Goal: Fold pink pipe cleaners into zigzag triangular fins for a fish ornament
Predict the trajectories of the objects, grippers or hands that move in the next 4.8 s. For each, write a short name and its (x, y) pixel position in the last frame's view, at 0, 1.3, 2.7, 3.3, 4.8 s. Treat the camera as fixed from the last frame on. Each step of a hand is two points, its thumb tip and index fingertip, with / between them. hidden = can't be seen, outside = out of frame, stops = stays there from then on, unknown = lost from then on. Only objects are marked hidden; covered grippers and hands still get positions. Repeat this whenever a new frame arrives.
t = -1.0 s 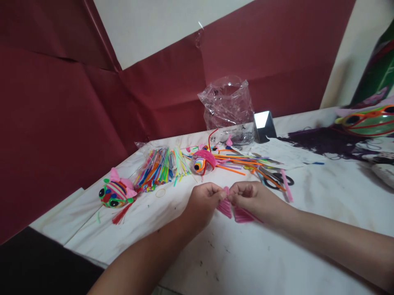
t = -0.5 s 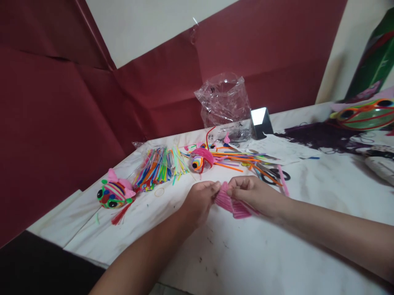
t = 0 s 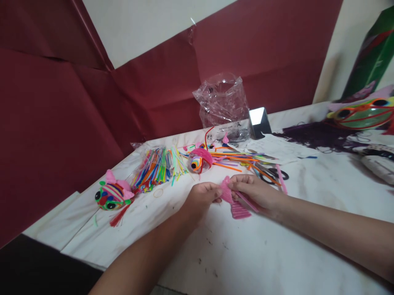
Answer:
pink pipe cleaner fin: (227, 191) (228, 189) (229, 190) (230, 191) (235, 200)
pink pipe cleaner fin: (239, 210) (239, 211) (239, 212) (239, 211) (238, 169)
left hand: (225, 190)/(223, 194) (219, 191)/(221, 189) (221, 194)/(223, 194) (226, 192)/(224, 193) (236, 205)/(231, 206)
right hand: (227, 186)/(235, 193) (223, 190)/(227, 196) (222, 194)/(231, 199) (222, 197)/(232, 200) (242, 166)/(245, 167)

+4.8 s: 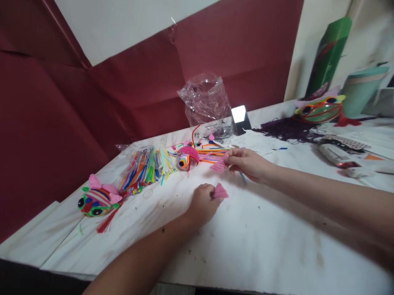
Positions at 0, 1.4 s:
pink pipe cleaner fin: (220, 193) (213, 186)
pink pipe cleaner fin: (220, 164) (230, 187)
right hand: (223, 161)/(226, 162) (232, 178)/(233, 184)

